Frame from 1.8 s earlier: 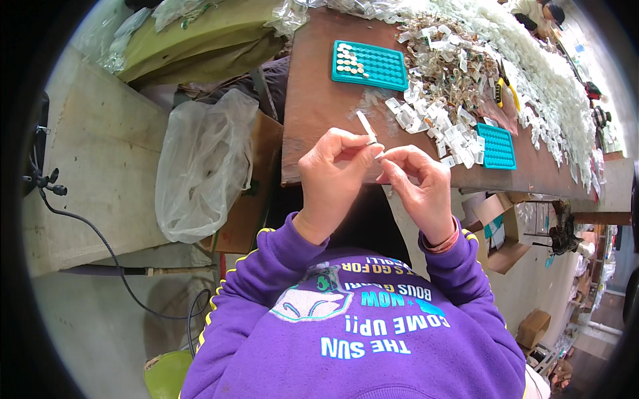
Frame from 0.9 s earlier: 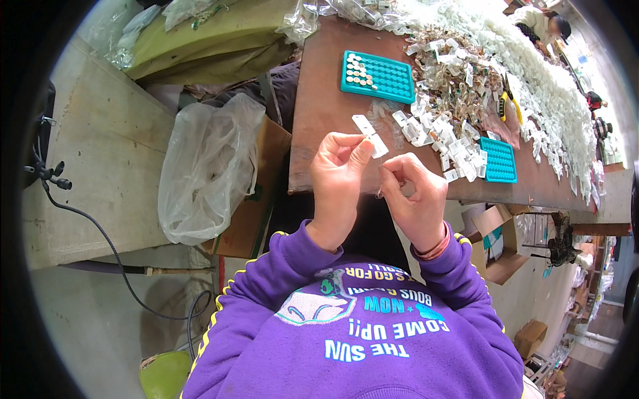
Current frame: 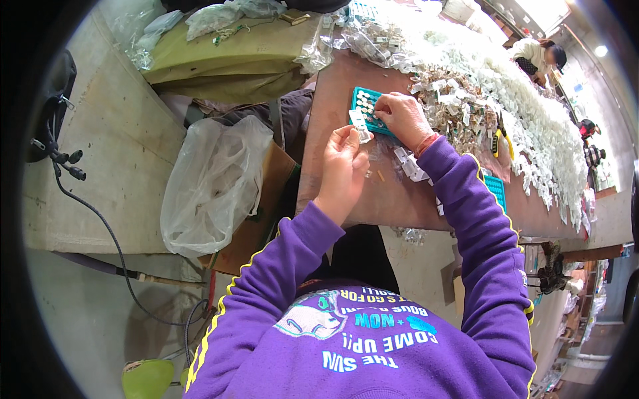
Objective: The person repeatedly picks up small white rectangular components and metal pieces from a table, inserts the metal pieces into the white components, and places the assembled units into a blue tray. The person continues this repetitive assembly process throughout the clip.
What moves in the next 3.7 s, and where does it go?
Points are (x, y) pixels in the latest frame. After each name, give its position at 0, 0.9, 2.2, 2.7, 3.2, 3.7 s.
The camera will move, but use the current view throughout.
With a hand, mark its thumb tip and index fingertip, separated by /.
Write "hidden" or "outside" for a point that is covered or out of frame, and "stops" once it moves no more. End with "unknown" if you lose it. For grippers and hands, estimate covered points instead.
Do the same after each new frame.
white hinged plastic battery case: (360, 126) (361, 123) (364, 126) (364, 127) (374, 133) (368, 128)
left hand: (351, 129)/(355, 126) (351, 131)/(357, 125) (352, 130)/(358, 127) (352, 131)/(358, 127) (363, 134)/(367, 130) (357, 132)/(363, 129)
right hand: (377, 113)/(378, 109) (378, 103)/(376, 100) (389, 121)/(389, 118) (388, 121)/(389, 118) (382, 135)/(382, 128) (383, 144)/(374, 130)

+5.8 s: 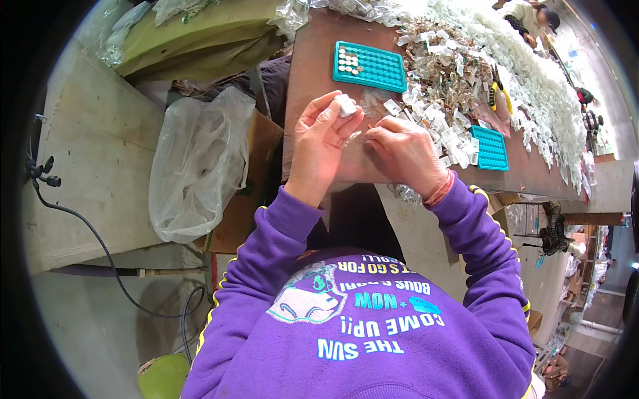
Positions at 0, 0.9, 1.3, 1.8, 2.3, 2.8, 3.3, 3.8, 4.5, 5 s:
white hinged plastic battery case: (345, 105) (376, 115) (379, 119) (383, 123) (380, 123) (427, 192) hidden hidden hidden hidden
white hinged plastic battery case: hidden hidden hidden hidden hidden hidden hidden hidden (432, 76) (376, 74)
left hand: (330, 105)/(337, 92) (362, 110)/(368, 103) (365, 110)/(376, 106) (371, 116)/(380, 111) (368, 115)/(379, 111) (418, 185)/(423, 177) (402, 66)/(390, 55) (405, 57)/(400, 52) (431, 83)/(429, 62) (381, 69)/(382, 67)
right hand: (377, 145)/(377, 141) (399, 122)/(393, 113) (398, 118)/(380, 99) (394, 125)/(389, 109) (394, 127)/(395, 122) (457, 133)/(457, 125) (465, 182)/(461, 180) (473, 96)/(476, 87) (451, 66)/(448, 62) (407, 81)/(416, 76)

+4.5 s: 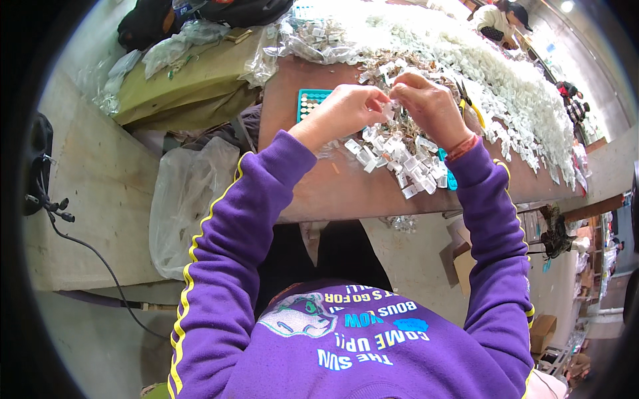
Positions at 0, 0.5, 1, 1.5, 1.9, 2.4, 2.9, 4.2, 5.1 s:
white hinged plastic battery case: (387, 110) (333, 118) (340, 163) (293, 176) (299, 184) (307, 183) (323, 174) (331, 180) (334, 196)
small circuit board with coiled LED wire: hidden (372, 116) (380, 138) (339, 170) (338, 178) (349, 183) (337, 189) (342, 205) (365, 202)
left hand: (385, 116)/(384, 96) (335, 113)/(338, 109) (363, 163)/(355, 140) (325, 166)/(327, 154) (332, 179)/(331, 168) (325, 184)/(329, 166) (330, 192)/(322, 174) (336, 193)/(326, 189) (331, 193)/(328, 197)
right hand: (403, 96)/(399, 92) (368, 117)/(377, 111) (385, 113)/(388, 115) (364, 174)/(370, 174) (356, 191)/(361, 176) (354, 191)/(354, 184) (346, 190)/(340, 189) (346, 207)/(346, 207) (343, 203)/(346, 202)

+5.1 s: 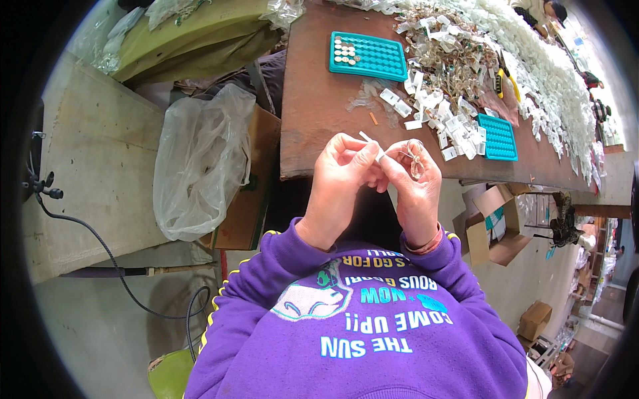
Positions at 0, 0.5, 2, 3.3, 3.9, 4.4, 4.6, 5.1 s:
white hinged plastic battery case: (374, 150) (363, 133) (370, 134) (333, 71) (333, 67) (338, 67) (339, 66) (349, 68)
small circuit board with coiled LED wire: (409, 160) (407, 151) (380, 179) (351, 117) (352, 110) (351, 110) (348, 112) (351, 116)
left hand: (371, 145)/(367, 150) (369, 143)/(359, 139) (360, 140)/(362, 137) (323, 74)/(328, 72) (323, 73)/(328, 69) (330, 75)/(334, 70) (334, 74)/(335, 70) (342, 76)/(345, 74)
right hand: (384, 158)/(387, 158) (390, 161)/(389, 140) (376, 166)/(376, 163) (346, 34)/(344, 31) (346, 45)/(341, 41) (355, 70)/(351, 68) (357, 74)/(348, 65) (365, 79)/(361, 77)

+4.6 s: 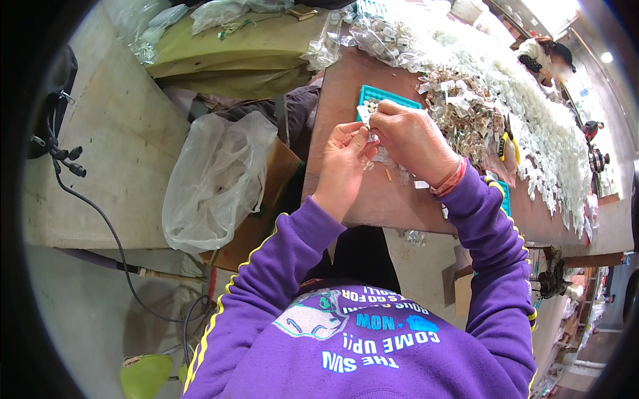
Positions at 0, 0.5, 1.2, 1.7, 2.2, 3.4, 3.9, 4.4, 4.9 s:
white hinged plastic battery case: (366, 122) (375, 125) (379, 134) (370, 124) (368, 121) (382, 134) (381, 152) (392, 165) (398, 177)
small circuit board with coiled LED wire: (367, 165) (370, 169) (369, 173) (371, 170) (370, 167) (370, 174) (374, 183) (384, 197) (397, 205)
left hand: (361, 129)/(362, 124) (368, 131)/(370, 129) (368, 132)/(372, 130) (360, 127)/(365, 125) (358, 126)/(363, 123) (367, 132)/(375, 127) (366, 138)/(378, 137) (376, 159)/(389, 155) (388, 172)/(393, 169)
right hand: (382, 132)/(376, 123) (388, 138)/(385, 136) (385, 135)/(385, 129) (384, 131)/(382, 117) (380, 100)/(380, 97) (385, 127)/(379, 118) (377, 165)/(378, 134) (391, 176)/(392, 157) (393, 188)/(392, 168)

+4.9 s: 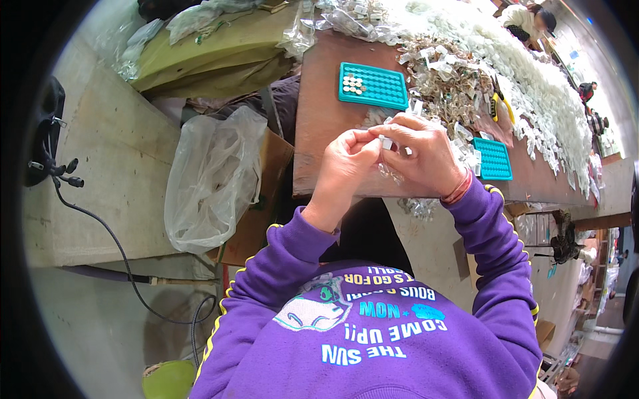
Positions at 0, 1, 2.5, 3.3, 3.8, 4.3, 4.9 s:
white hinged plastic battery case: (385, 144) (386, 148) (352, 120) (361, 132) (364, 137) (365, 138) hidden
small circuit board with coiled LED wire: (389, 173) (388, 179) (359, 147) (356, 160) hidden hidden hidden
left hand: (375, 140)/(380, 138) (379, 147)/(381, 142) (342, 119)/(344, 104) (349, 125)/(362, 120) (354, 126)/(367, 123) (357, 130)/(367, 127) (407, 45)/(417, 30)
right hand: (382, 155)/(378, 135) (388, 160)/(384, 138) (388, 129)/(387, 127) (372, 128)/(374, 126) (376, 136)/(379, 133) (379, 140)/(375, 135) (466, 187)/(461, 184)

